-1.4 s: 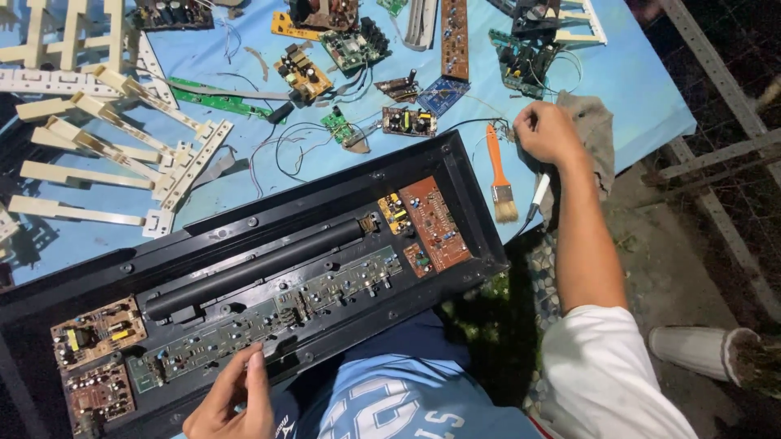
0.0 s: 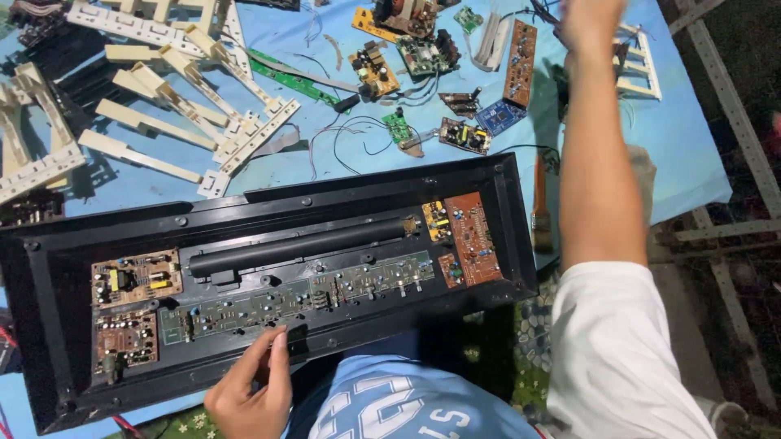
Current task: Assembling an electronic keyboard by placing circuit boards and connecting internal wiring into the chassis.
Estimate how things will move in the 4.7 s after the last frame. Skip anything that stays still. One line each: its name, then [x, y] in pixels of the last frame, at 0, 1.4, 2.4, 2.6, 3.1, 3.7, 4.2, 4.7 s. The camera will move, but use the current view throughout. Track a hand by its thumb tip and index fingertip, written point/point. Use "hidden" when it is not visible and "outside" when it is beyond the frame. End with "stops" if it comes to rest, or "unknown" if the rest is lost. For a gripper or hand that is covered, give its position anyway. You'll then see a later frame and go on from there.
thin black wire: [345, 124] hidden hidden hidden hidden [300, 233] [351, 176] [356, 180]
left hand: [278, 344]/[275, 331] [318, 333]/[271, 299] [329, 382]/[331, 370] [315, 367]/[321, 358] [290, 358]/[310, 354] [283, 354]/[307, 351] [313, 347]/[329, 339] [311, 342]/[326, 339]
right hand: [565, 9]/outside [373, 304]/[369, 301] [483, 298]/[482, 300] [475, 295]/[472, 293] [469, 293]/[460, 288] [464, 284]/[451, 272] [446, 271]/[443, 254] [422, 291]/[421, 275]

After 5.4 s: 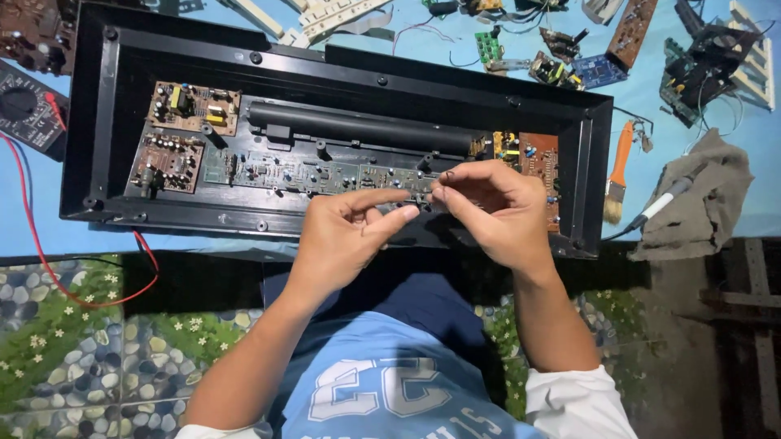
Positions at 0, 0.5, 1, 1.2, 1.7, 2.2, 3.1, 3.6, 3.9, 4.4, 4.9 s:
thin black wire: [415, 202] [402, 210] [404, 198] [462, 182] [491, 244] [447, 259] [469, 257] [469, 242] [468, 247] [466, 255] [455, 260]
left hand: [407, 214]/[406, 197] [398, 203]/[405, 201] [396, 202]/[404, 189] [412, 214]/[406, 185] [410, 214]/[414, 204] [395, 203]/[399, 198] stops
right hand: [440, 192]/[444, 176] [443, 194]/[451, 179] [469, 184]/[479, 163] [462, 187]/[470, 167] [433, 215]/[433, 197] [460, 176]/[459, 176] [442, 171]/[439, 172] [438, 167]/[438, 170] stops

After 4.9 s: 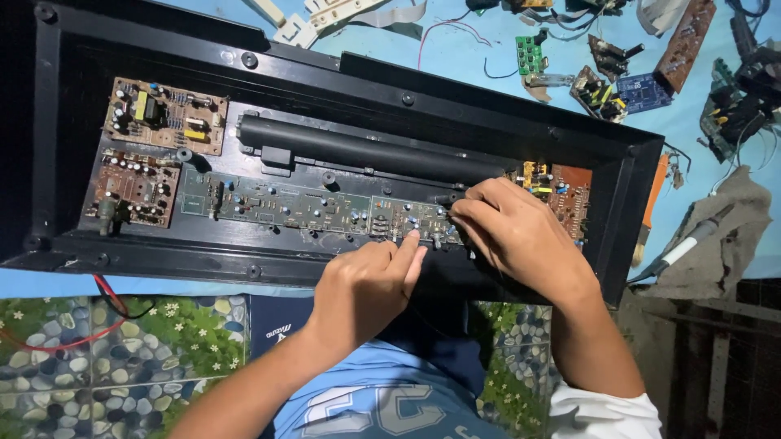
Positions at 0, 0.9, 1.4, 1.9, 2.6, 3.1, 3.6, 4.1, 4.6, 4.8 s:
thin black wire: [472, 331] [449, 340] [442, 340] [436, 337] [432, 335] [431, 329] [416, 316] [400, 303] [383, 288] [379, 266]
left hand: [413, 250]/[410, 234] [412, 248]/[411, 233] [413, 248]/[411, 233] [413, 249]/[411, 234] [413, 249]/[410, 235] [411, 248]/[408, 233] [411, 246]/[409, 231] [402, 240]/[397, 248] [387, 238]/[376, 260] [378, 246]/[367, 259]
right hand: [460, 213]/[456, 212] [453, 219]/[451, 217] [447, 219]/[445, 217] [444, 221]/[443, 218] [443, 217]/[446, 219] [439, 212]/[443, 219] [452, 228]/[443, 213] [476, 246]/[456, 214] [395, 307]/[396, 299] [412, 288]/[407, 281]

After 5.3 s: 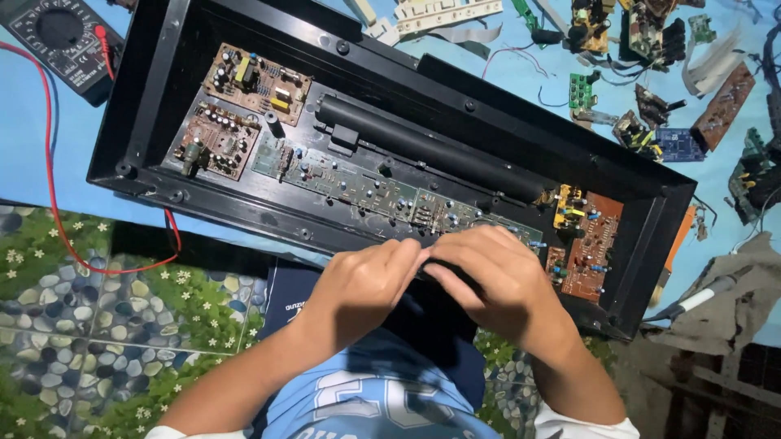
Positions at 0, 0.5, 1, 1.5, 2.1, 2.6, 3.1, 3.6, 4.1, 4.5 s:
thin black wire: [427, 250] [410, 232] [412, 219] [411, 222] [433, 303] [459, 277] [450, 266] stops
left hand: [418, 253]/[403, 263] [408, 235]/[386, 254] [372, 222]/[364, 214] [386, 237]/[400, 223] [383, 226]/[394, 215] [340, 200]/[344, 185] [351, 197]/[351, 180] [352, 200]/[345, 184] stops
right hand: [434, 268]/[437, 253] [426, 237]/[420, 235] [433, 211]/[424, 210] [430, 215]/[422, 213] [406, 226]/[402, 219] [416, 207]/[410, 204] [410, 196]/[404, 192] [408, 192]/[404, 190] [407, 188]/[405, 187] [406, 186]/[406, 184]

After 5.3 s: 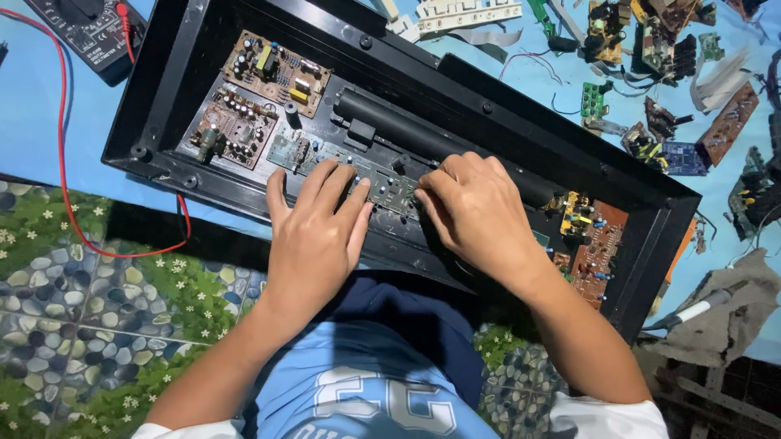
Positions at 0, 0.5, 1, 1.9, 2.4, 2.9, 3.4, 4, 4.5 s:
thin black wire: [461, 268] [458, 271] [448, 272] [440, 272] [439, 270] [440, 271] [439, 273] [436, 269] [416, 271]
left hand: [370, 199]/[368, 182] [370, 199]/[367, 182] [371, 199]/[368, 183] [369, 200]/[367, 184] [372, 221]/[379, 186] [385, 216]/[382, 195] [385, 218]/[385, 198] [385, 217]/[388, 191] [377, 221]/[379, 200]
right hand: [423, 191]/[423, 188] [421, 191]/[423, 189] [415, 193]/[420, 194] [406, 193]/[411, 194] [406, 193]/[416, 195] [407, 195]/[416, 196] [407, 197]/[415, 198] [406, 197]/[414, 196] [460, 245]/[468, 202]

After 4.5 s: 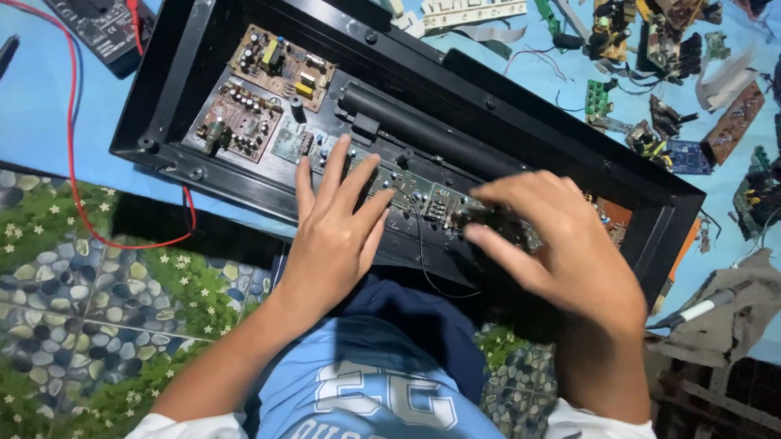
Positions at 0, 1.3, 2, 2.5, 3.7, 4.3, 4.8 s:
thin black wire: [425, 266] [453, 157] [459, 123] [477, 118] stops
thin red and blue wire: [524, 51] [524, 51] [524, 51] [524, 51] [524, 51] [524, 51] [503, 67]
left hand: [386, 216]/[389, 195] [369, 219]/[378, 204] [387, 229]/[395, 217] [395, 223]/[402, 211] [411, 245]/[418, 233] [409, 239]/[412, 237] [395, 223]/[400, 220]
right hand: [469, 240]/[477, 198] [521, 190]/[526, 176] [537, 159]/[543, 140] [511, 238]/[511, 221] [610, 284]/[620, 275] [621, 89]/[623, 72] [548, 66]/[547, 57]

